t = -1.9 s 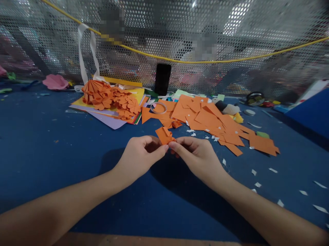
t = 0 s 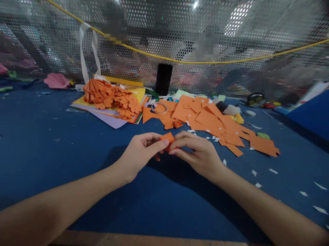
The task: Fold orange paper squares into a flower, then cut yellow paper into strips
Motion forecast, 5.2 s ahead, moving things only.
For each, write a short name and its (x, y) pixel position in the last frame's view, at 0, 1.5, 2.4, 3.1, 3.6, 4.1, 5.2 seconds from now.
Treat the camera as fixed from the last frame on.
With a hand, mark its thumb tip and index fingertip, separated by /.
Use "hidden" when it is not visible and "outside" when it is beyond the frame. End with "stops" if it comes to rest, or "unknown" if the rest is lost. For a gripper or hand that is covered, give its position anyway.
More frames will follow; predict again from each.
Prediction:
small folded orange paper piece: (168, 141) (168, 139) (166, 139) (167, 147) (167, 147) (171, 141) (171, 148)
left hand: (171, 141)/(168, 147) (172, 143)/(165, 149) (169, 143)/(164, 148) (168, 151)/(165, 155) (167, 151)/(166, 155) (171, 141)/(164, 127) (172, 150)/(166, 130)
right hand: (170, 151)/(168, 153) (173, 138)/(173, 146) (170, 144)/(171, 151) (167, 151)/(177, 157) (171, 144)/(172, 151) (181, 150)/(176, 151) (176, 149)/(174, 149)

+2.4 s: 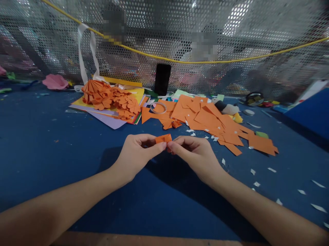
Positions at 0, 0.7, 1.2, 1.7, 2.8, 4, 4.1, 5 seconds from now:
small folded orange paper piece: (164, 139) (165, 147) (165, 147) (169, 141) (169, 148) hidden hidden hidden
orange paper square: (148, 114) (148, 114) (148, 114) (148, 114) (148, 114) (174, 134) (171, 142) (171, 145)
left hand: (167, 144)/(162, 149) (167, 151)/(163, 156) (165, 152)/(164, 155) (169, 142)/(162, 128) (170, 150)/(164, 130) (163, 141)/(159, 137) (168, 147)/(162, 135) (167, 142)/(168, 152)
right hand: (168, 144)/(169, 152) (165, 151)/(175, 157) (169, 144)/(170, 151) (179, 151)/(174, 151) (173, 150)/(172, 149) (186, 132)/(184, 140) (179, 136)/(181, 146) (173, 148)/(168, 144)

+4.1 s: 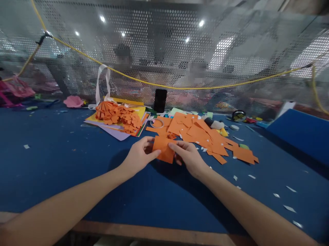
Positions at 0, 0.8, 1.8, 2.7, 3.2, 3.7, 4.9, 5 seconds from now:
orange paper square: (164, 149) (164, 151) (167, 144) (166, 146) (164, 145) (164, 146) (164, 153) (165, 156)
left hand: (161, 151)/(158, 144) (161, 148)/(161, 156) (159, 149)/(159, 138) (163, 152)/(156, 141) (162, 150)/(156, 135) (161, 149)/(159, 141) (162, 156)/(158, 160) (162, 156)/(160, 160)
right hand: (168, 143)/(170, 151) (165, 152)/(161, 149) (165, 148)/(167, 151) (164, 149)/(164, 150) (164, 149)/(167, 135) (165, 147)/(166, 152) (167, 143)/(167, 147) (165, 145)/(165, 149)

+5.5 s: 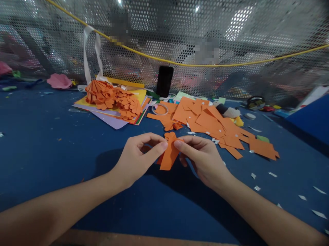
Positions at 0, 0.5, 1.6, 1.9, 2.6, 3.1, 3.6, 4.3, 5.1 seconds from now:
orange paper square: (169, 154) (171, 152) (172, 148) (174, 147) (171, 146) (168, 151) (170, 152) (168, 148) (172, 139)
left hand: (167, 144)/(168, 147) (170, 144)/(168, 146) (165, 139)/(163, 143) (167, 140)/(165, 143) (162, 141)/(161, 146) (164, 139)/(162, 142) (167, 145)/(167, 149) (164, 140)/(163, 145) (167, 140)/(165, 144)
right hand: (174, 142)/(173, 146) (176, 141)/(175, 144) (175, 142)/(175, 150) (177, 140)/(178, 150) (177, 140)/(175, 146) (171, 147)/(173, 153) (173, 144)/(173, 147) (176, 138)/(174, 140) (179, 137)/(179, 143)

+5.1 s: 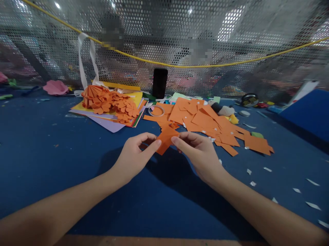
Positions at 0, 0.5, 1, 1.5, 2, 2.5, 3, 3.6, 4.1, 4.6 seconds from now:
orange paper square: (166, 139) (166, 149) (165, 153) (166, 152) (171, 147) (171, 143) (171, 144) (165, 137) (160, 142) (163, 145)
left hand: (161, 141)/(159, 144) (163, 144)/(160, 149) (165, 147)/(159, 155) (166, 146)/(161, 153) (168, 148)/(162, 154) (160, 143)/(159, 141) (169, 151)/(167, 140) (165, 147)/(168, 137) (161, 143)/(160, 139) (160, 140)/(161, 149)
right hand: (172, 137)/(173, 143) (169, 141)/(169, 145) (168, 143)/(166, 148) (168, 142)/(169, 146) (173, 136)/(175, 139) (175, 133)/(177, 142) (168, 144)/(170, 138) (170, 139)/(171, 132) (175, 143)/(168, 128) (167, 154)/(160, 148)

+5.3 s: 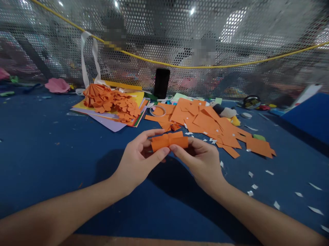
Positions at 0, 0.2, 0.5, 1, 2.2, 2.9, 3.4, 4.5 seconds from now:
orange paper square: (169, 141) (169, 142) (170, 143) (170, 145) (170, 148) (168, 149) (164, 144) (160, 136)
left hand: (170, 149)/(164, 132) (168, 148)/(163, 133) (167, 148)/(165, 136) (166, 149)/(164, 134) (167, 148)/(165, 151) (168, 154)/(166, 157) (164, 149)/(159, 154) (161, 142)/(160, 146)
right hand: (170, 146)/(172, 145) (169, 147)/(175, 129) (170, 147)/(171, 147) (170, 146)/(170, 148) (170, 147)/(167, 152) (168, 147)/(166, 153) (165, 151)/(163, 152) (174, 140)/(177, 146)

